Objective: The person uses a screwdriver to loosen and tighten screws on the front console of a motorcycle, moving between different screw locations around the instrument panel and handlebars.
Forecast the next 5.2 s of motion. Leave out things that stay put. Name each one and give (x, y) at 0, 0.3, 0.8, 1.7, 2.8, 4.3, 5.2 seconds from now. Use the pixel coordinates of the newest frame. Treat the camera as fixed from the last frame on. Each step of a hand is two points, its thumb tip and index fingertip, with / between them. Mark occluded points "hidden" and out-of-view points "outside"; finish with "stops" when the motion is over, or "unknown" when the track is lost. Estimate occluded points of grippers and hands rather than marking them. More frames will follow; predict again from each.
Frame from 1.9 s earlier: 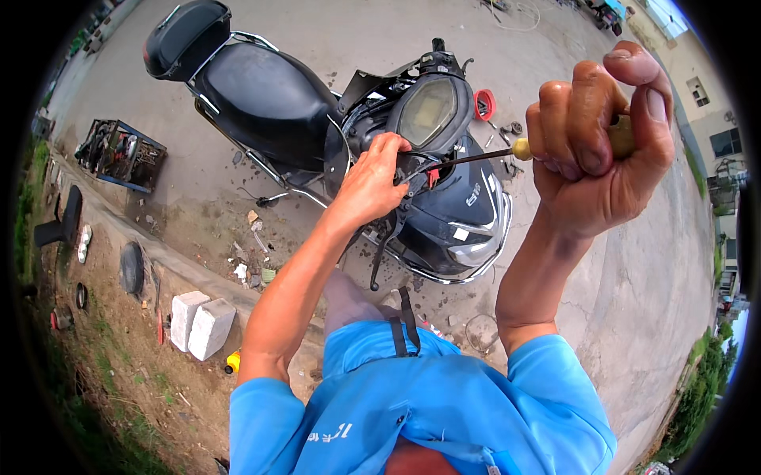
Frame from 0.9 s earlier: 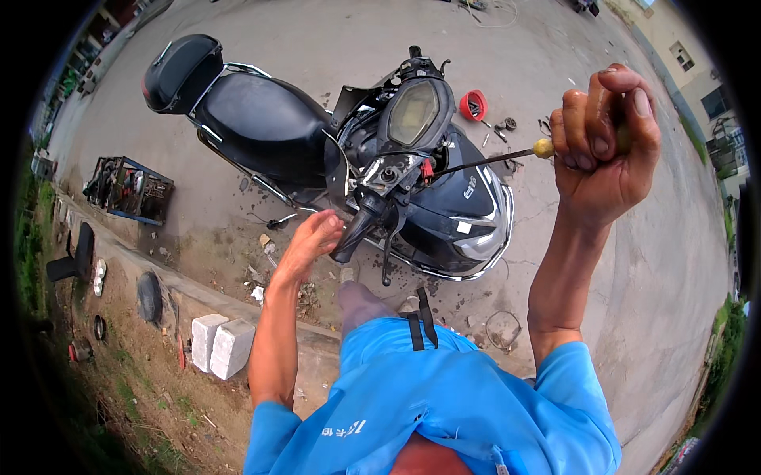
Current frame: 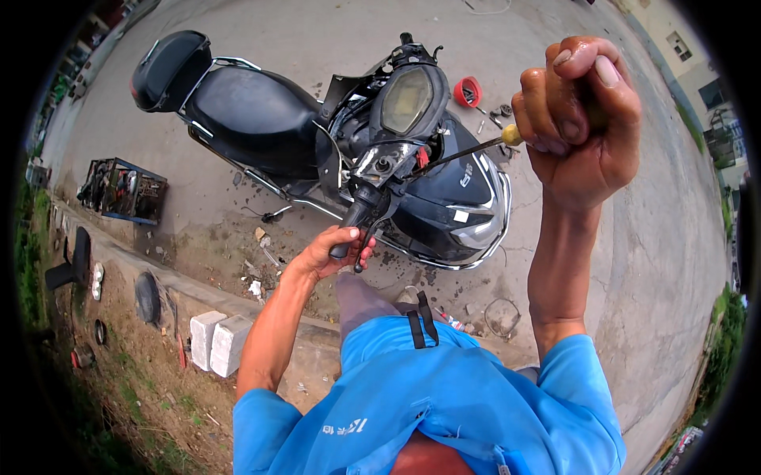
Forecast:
long screwdriver with yellow handle: (504, 138) (478, 131) (465, 111) (468, 117) (464, 127) (486, 146) (498, 145)
left hand: (353, 231)/(370, 235) (351, 224)/(381, 234) (354, 224)/(378, 231) (366, 209)/(356, 203) (395, 197)/(386, 165) (382, 249)/(398, 249) (385, 252)/(402, 253)
right hand: (619, 72)/(570, 68) (578, 61)/(517, 97) outside outside outside (570, 154)/(514, 92) (537, 109)/(568, 112)

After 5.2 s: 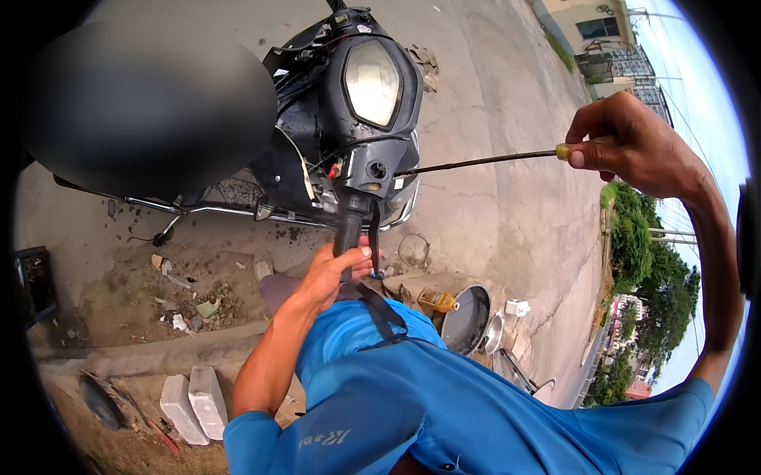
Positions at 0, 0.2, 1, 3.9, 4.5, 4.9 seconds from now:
long screwdriver with yellow handle: (523, 156) (514, 145) (521, 161) (421, 277) (556, 213) (568, 192)
left hand: (368, 248)/(370, 239) (371, 247)/(375, 237) (358, 235)/(373, 241) (333, 174)/(332, 151) (364, 161)/(374, 147) (353, 156)/(359, 139)
right hand: (569, 142)/(586, 146) (572, 141)/(555, 111) (566, 168)/(574, 154) (477, 278)/(476, 272) (592, 221)/(594, 204) (604, 171)/(612, 160)

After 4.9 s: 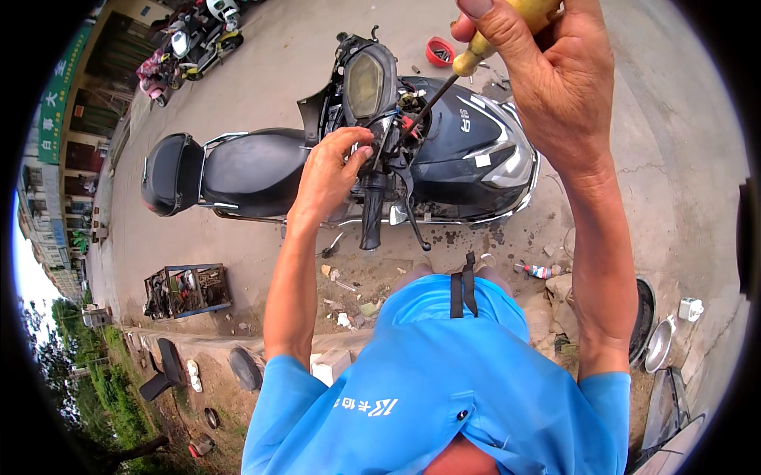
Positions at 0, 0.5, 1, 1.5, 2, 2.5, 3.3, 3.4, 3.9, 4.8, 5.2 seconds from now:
long screwdriver with yellow handle: (464, 65) (423, 56) (394, 62) (377, 94) (362, 87) (354, 49) (405, 38) (406, 40) (415, 42) outside (371, 55)
left hand: (370, 151)/(372, 136) (385, 163)/(377, 132) (396, 145)/(399, 136) (390, 144)/(392, 138) (393, 154)/(393, 146) (395, 153)/(392, 136) (382, 158)/(382, 146) (380, 157)/(381, 145) (377, 153)/(375, 143) (382, 158)/(378, 150) (384, 159)/(382, 151)
right hand: outside outside (356, 6)/outside (305, 8)/outside outside/(344, 22) outside/(315, 1) outside outside outside (322, 13)/(335, 13) outside/(336, 19)

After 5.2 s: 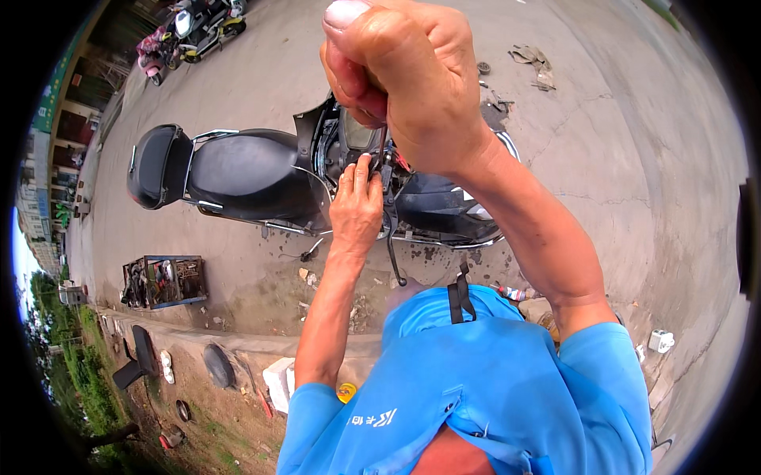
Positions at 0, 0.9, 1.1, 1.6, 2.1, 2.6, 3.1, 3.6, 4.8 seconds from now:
long screwdriver with yellow handle: (384, 131) (393, 97) (379, 77) (373, 75) (460, 96) (405, 155) (390, 157) (431, 204) hidden
left hand: (373, 186)/(371, 177) (369, 185)/(367, 180) (369, 184)/(368, 177) (364, 188)/(369, 175) (361, 182)/(361, 177) (368, 182)/(355, 170) (366, 190)/(360, 179) (363, 209)/(351, 190) (336, 203)/(321, 189)
right hand: (330, 18)/(350, 75) outside/(347, 11) outside/(331, 30) outside/(336, 27) (389, 28)/(412, 46) (383, 171)/(395, 153) (379, 179)/(396, 162) (414, 208)/(426, 197) unknown

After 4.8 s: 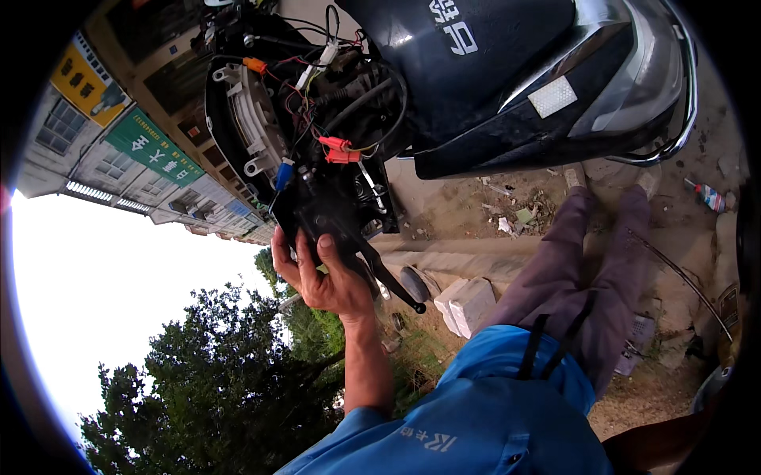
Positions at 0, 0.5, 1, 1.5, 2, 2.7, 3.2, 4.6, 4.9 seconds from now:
long screwdriver with yellow handle: hidden hidden (303, 389) (298, 302) (274, 193) (622, 237) (617, 227) (624, 265) (639, 257)
left hand: (319, 236)/(303, 225) (334, 229)/(321, 221) (345, 188)/(321, 198) (355, 186)/(328, 192) (354, 185)/(333, 181) (335, 208)/(310, 190) (313, 235)/(291, 217) (322, 259)/(305, 253) (331, 273)/(312, 267)

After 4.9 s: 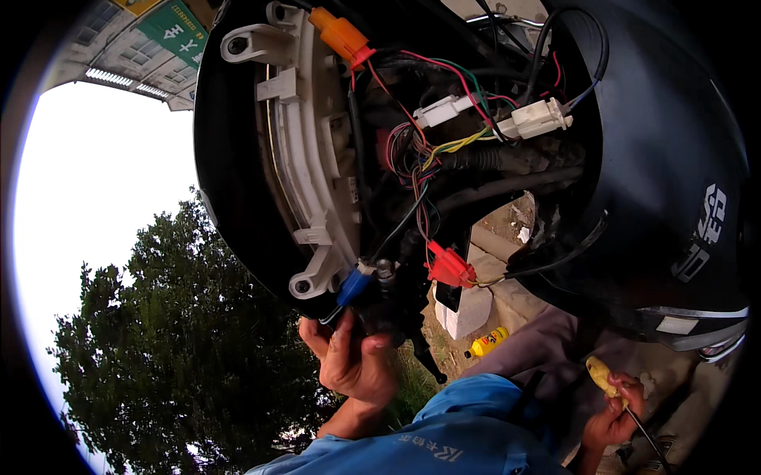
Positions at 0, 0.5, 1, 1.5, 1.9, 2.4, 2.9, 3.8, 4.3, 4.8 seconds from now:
long screwdriver with yellow handle: (625, 406) (640, 412) hidden outside outside (208, 413) (211, 409) (211, 391) (206, 405) (201, 411)
left hand: (374, 334)/(348, 303) (384, 333)/(353, 302) (443, 280)/(417, 255) (420, 279)/(409, 275) (369, 336)/(333, 354) (375, 309)/(384, 291) (369, 307)/(382, 292) (374, 290)/(368, 261) (391, 286)/(382, 263) (374, 332)/(362, 302)
right hand: (618, 399)/(624, 384) (620, 407)/(631, 384) outside outside outside (198, 403)/(165, 400) (195, 393)/(166, 384) (194, 371)/(159, 362) (180, 383)/(156, 368) (192, 394)/(161, 379)

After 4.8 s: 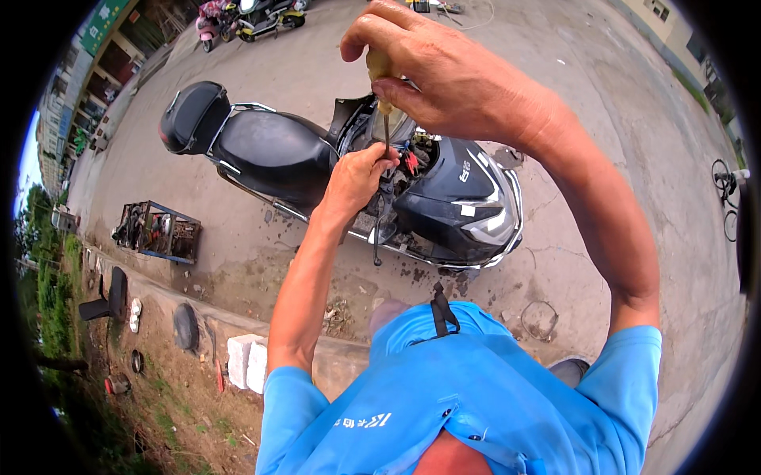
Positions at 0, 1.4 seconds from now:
long screwdriver with yellow handle: (385, 107) (411, 110)
left hand: (403, 165)/(389, 159) (384, 184)/(386, 171)
right hand: (360, 92)/(358, 50) (413, 84)/(397, 55)

